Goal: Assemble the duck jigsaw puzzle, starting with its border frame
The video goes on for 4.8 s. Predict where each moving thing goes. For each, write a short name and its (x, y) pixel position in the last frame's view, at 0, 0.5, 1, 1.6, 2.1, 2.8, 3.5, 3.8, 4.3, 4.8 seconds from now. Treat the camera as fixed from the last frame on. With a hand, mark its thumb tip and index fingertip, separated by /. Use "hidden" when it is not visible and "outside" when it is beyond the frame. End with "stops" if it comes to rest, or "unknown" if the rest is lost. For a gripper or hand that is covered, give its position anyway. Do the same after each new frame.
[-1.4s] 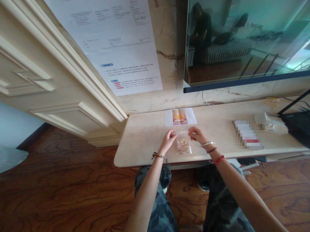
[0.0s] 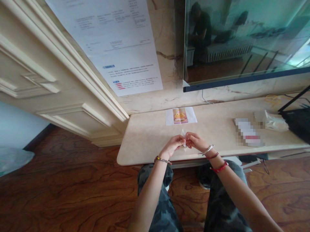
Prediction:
small clear plastic bag: (184, 140) (185, 141) (188, 141) (186, 144) (187, 144) (188, 145) (181, 139) (179, 138) (180, 136) (179, 135)
bunch of small jigsaw pieces: (184, 144) (186, 145) (188, 146) (185, 144) (188, 147) (186, 149) (176, 141) (174, 139) (176, 136) (189, 137)
left hand: (187, 141)/(183, 144) (185, 142)/(186, 144) (187, 141)/(184, 146) (180, 145)/(178, 150) (190, 151)/(182, 137) (189, 157)/(187, 139) (173, 146)/(177, 136) (170, 142)/(173, 137) (170, 137)/(174, 133) (172, 134)/(174, 131)
right hand: (185, 136)/(186, 141) (186, 138)/(189, 144) (189, 138)/(191, 145) (194, 143)/(201, 146) (192, 143)/(188, 139) (195, 142)/(191, 139) (193, 139)/(192, 138) (200, 141)/(198, 140) stops

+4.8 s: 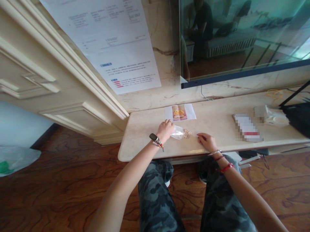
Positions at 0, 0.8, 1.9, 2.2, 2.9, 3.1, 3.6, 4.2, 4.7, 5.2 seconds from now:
small clear plastic bag: (177, 132) (177, 132) (180, 129) (183, 136) (186, 148) (183, 148) (161, 134) (145, 126) stops
left hand: (170, 131)/(173, 128) (171, 126)/(174, 127) (179, 139)/(172, 124) (188, 146)/(177, 133) (178, 138)/(178, 141) (176, 139)/(176, 142) (153, 125)/(154, 126) (141, 118)/(140, 117) (142, 118)/(138, 114) (172, 131)/(172, 128)
right hand: (200, 137)/(197, 136) (200, 137)/(197, 136) (195, 134)/(191, 135) (192, 133)/(191, 136) (193, 138)/(194, 140) (190, 139)/(192, 142) (193, 131)/(191, 134) (198, 126)/(197, 129) (196, 126)/(195, 129) (185, 128)/(185, 130)

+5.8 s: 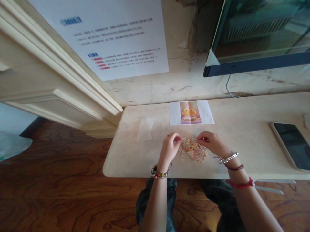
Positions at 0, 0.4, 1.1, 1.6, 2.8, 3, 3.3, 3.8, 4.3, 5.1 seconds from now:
left hand: (180, 140)/(181, 141) (183, 141)/(185, 139) (180, 139)/(183, 138) (178, 140)/(182, 137) (184, 142)/(184, 143) (183, 137)/(183, 138) (183, 140)/(183, 142) (179, 146)/(182, 143) (178, 148)/(177, 146) (173, 148)/(178, 143)
right hand: (198, 141)/(197, 142) (195, 142)/(194, 142) (199, 141)/(197, 142) (197, 137)/(195, 138) (195, 133)/(194, 135) (197, 132)/(196, 133) (197, 133)/(195, 135) (190, 129)/(187, 130) (189, 139)/(186, 137) (189, 142)/(188, 143)

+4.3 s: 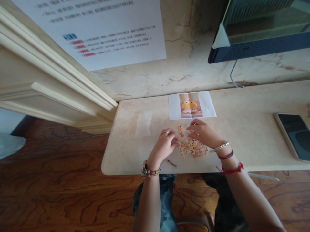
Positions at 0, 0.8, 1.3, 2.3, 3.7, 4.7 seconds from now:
bunch of small jigsaw pieces: (194, 147) (194, 147) (194, 147) (191, 146) (192, 139) (190, 139)
left hand: (178, 144)/(178, 142) (174, 144)/(179, 139) (179, 151)/(178, 150) (183, 155)/(182, 152) (176, 154)/(182, 146) (178, 151)/(181, 146)
right hand: (190, 133)/(187, 131) (190, 137)/(189, 138) (192, 140)/(191, 141) (189, 143)/(188, 141) (191, 148)/(191, 150) (190, 140)/(185, 136)

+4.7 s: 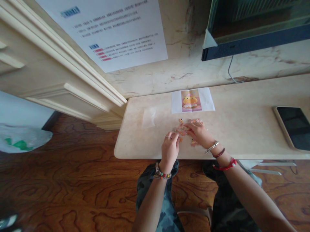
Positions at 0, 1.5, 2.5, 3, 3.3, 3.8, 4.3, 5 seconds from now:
bunch of small jigsaw pieces: (188, 130) (205, 134) stops
left hand: (177, 139)/(181, 135) (175, 138)/(177, 136) (184, 140)/(187, 136) (185, 139)/(186, 136) (177, 137)/(179, 133) (180, 140)/(182, 136) (184, 138)/(186, 135) (189, 144)/(193, 139)
right hand: (189, 130)/(184, 127) (207, 132)/(207, 134) (208, 137)/(204, 137) (209, 139)/(206, 137) (206, 140)/(206, 137) (209, 134)/(206, 133) (217, 129)/(216, 132) (211, 142)/(207, 139)

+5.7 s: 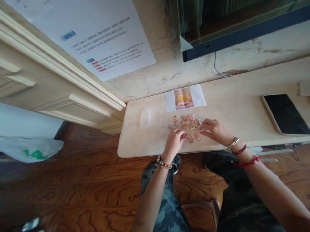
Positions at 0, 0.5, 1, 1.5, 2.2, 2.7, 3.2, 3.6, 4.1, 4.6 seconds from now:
left hand: (185, 138)/(187, 136) (175, 135)/(176, 130) (184, 137)/(185, 136) (181, 137)/(181, 138) (192, 138)/(192, 138) (186, 137)/(187, 138) (185, 133)/(188, 132) (173, 119)/(175, 117) (172, 121)/(175, 120) (180, 121)/(182, 120)
right hand: (200, 132)/(199, 130) (203, 133)/(202, 130) (203, 130)/(205, 131) (202, 140)/(202, 138) (205, 132)/(204, 131) (197, 130)/(196, 132) (196, 128)/(195, 130) (194, 129)/(194, 129) (195, 128)/(194, 130) (189, 123)/(184, 122)

